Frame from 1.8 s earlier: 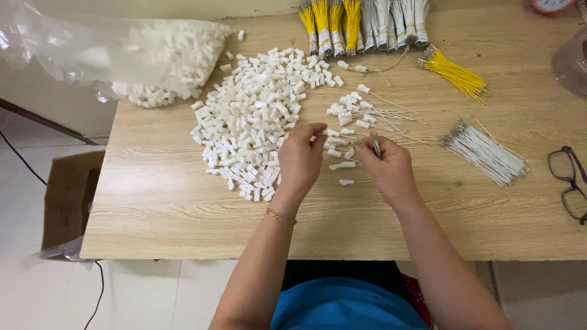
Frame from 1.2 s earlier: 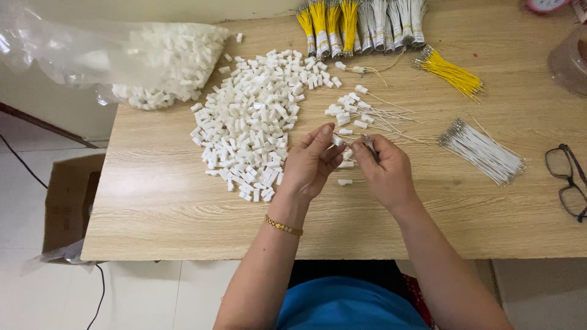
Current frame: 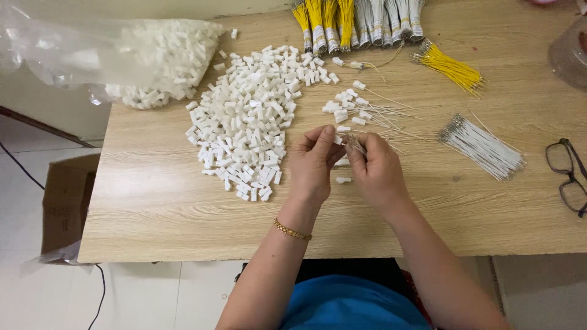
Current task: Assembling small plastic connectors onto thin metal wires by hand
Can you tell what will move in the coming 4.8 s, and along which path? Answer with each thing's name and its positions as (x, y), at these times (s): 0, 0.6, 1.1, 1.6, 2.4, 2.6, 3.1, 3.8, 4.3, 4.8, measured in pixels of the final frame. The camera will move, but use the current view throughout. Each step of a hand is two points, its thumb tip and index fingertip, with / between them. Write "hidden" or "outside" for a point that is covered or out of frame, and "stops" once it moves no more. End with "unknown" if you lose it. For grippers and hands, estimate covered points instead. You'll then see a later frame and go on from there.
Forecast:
small bunch of thin white wires: (357, 146) (360, 132) (380, 115) (362, 143) (343, 155) (349, 151) (355, 147) (368, 148) (356, 154) (356, 156)
small white plastic connector: hidden hidden hidden hidden (326, 156) (321, 162) (324, 154) (327, 142) (330, 145) (332, 147)
left hand: (331, 126)/(331, 130) (320, 119)/(319, 117) (323, 137)/(317, 134) (315, 142)/(313, 136) (319, 149)/(330, 140) (318, 140)/(330, 138) (329, 140)/(333, 142) (319, 139)/(322, 127) (323, 134)/(328, 132) (326, 136)/(330, 137)
right hand: (350, 142)/(354, 147) (349, 138)/(353, 139) (378, 111)/(374, 109) (353, 144)/(353, 150) (331, 154)/(335, 151) (336, 152)/(337, 153) (340, 149)/(344, 159) (349, 148)/(351, 145) (343, 152)/(348, 150) (344, 153)/(344, 152)

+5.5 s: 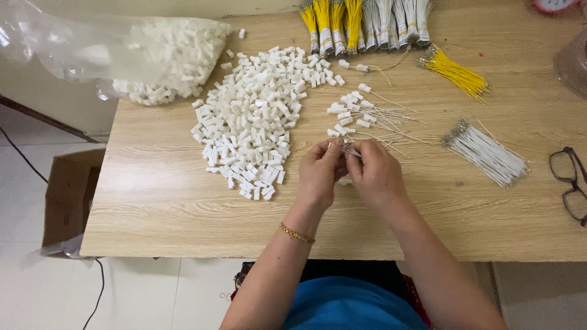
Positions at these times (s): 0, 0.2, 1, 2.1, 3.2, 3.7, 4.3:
small bunch of thin white wires: (352, 151) (354, 138) (374, 143) (365, 150) (363, 153) (361, 159) (367, 138)
left hand: (341, 139)/(340, 143) (321, 142)/(312, 127) (316, 147)/(316, 136) (336, 137)/(331, 125) (342, 140)/(336, 130) (347, 145)/(341, 138) (328, 123)/(323, 112)
right hand: (351, 157)/(355, 151) (355, 144)/(355, 148) (368, 138)/(368, 141) (354, 146)/(357, 151) (357, 150)/(358, 151) (359, 158)/(358, 155) (365, 138)/(364, 138)

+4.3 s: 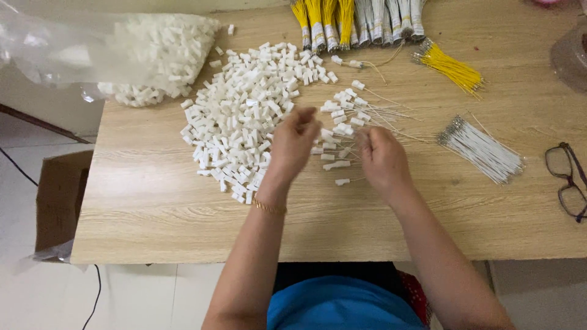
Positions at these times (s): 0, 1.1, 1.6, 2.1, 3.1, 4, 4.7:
small bunch of thin white wires: (363, 139) (372, 146) (368, 161) (366, 163) (359, 158) (371, 152) (421, 134)
small white plastic connector: hidden hidden (338, 145) (339, 146) (343, 145) (355, 141) hidden
left hand: (322, 125)/(317, 113) (329, 136)/(330, 124) (328, 142)/(332, 130) (335, 143)/(331, 135) (336, 141)/(333, 135) (352, 138)/(349, 135) (340, 118)/(343, 108)
right hand: (360, 140)/(359, 140) (356, 141)/(351, 140) (348, 156)/(349, 151) (357, 159)/(357, 156) (354, 150)/(355, 152) (363, 145)/(368, 145) (418, 124)/(419, 125)

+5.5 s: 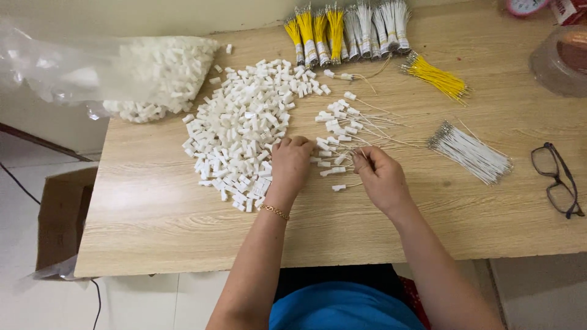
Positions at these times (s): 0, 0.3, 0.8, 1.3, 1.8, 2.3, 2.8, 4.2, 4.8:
small bunch of thin white wires: (365, 157) (357, 160) (350, 157) (365, 157) (362, 159) (359, 159) (360, 160) (350, 145) (353, 143)
small white plastic connector: hidden hidden hidden hidden (318, 153) (325, 156) (327, 153) (326, 143) hidden
left hand: (311, 152)/(314, 150) (306, 147)/(308, 138) (325, 154)/(330, 147) (331, 153)/(337, 149) (324, 153)/(323, 143) (330, 157)/(326, 147) (326, 157)/(327, 146) (317, 153)/(321, 133) (292, 169)/(282, 162)
right hand: (357, 156)/(354, 155) (346, 161)/(344, 159) (339, 159)/(339, 159) (342, 159)/(344, 155) (345, 157)/(345, 157) (344, 157)/(346, 157) (346, 159)/(348, 157) (344, 149)/(345, 148) (353, 143)/(347, 133)

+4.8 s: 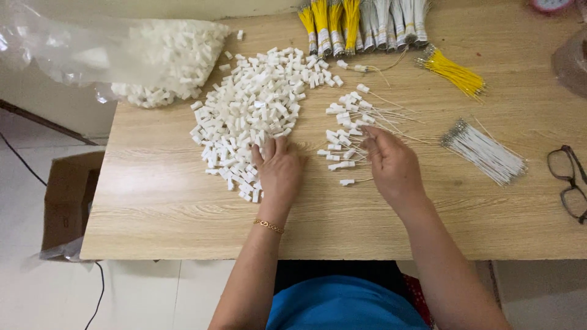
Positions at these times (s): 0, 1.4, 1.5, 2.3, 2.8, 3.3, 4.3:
small bunch of thin white wires: (369, 137) (377, 152) (380, 153) (379, 155) (379, 158) (378, 154) (370, 156)
small white plastic connector: hidden (354, 157) (354, 151) (343, 143) (351, 146) stops
left hand: (302, 161)/(292, 153) (350, 145)/(354, 142) (349, 145)/(352, 135) (341, 143)/(343, 129) (348, 153)/(351, 135) (335, 147)/(347, 139) (340, 143)/(343, 142)
right hand: (369, 137)/(363, 127) (359, 154)/(360, 150) (363, 152)/(364, 148) (362, 152)/(364, 147) (362, 154)/(365, 153) (371, 154)/(369, 150) (363, 154)/(362, 154)

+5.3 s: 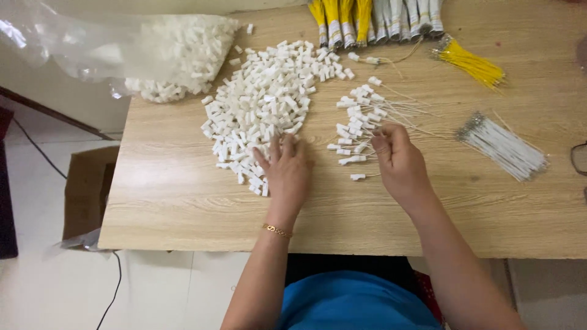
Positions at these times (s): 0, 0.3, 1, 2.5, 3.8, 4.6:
small bunch of thin white wires: (381, 136) (369, 153) (372, 147) (382, 151) (368, 152) (375, 136)
left hand: (311, 164)/(304, 147) (316, 167)/(305, 142) (336, 147)/(338, 131) (339, 138)/(346, 135) (345, 143)/(348, 139) (308, 157)/(306, 152)
right hand: (376, 136)/(378, 131) (362, 152)/(365, 152) (366, 148)/(366, 149) (369, 151)/(370, 149) (363, 152)/(365, 154) (375, 141)/(368, 131)

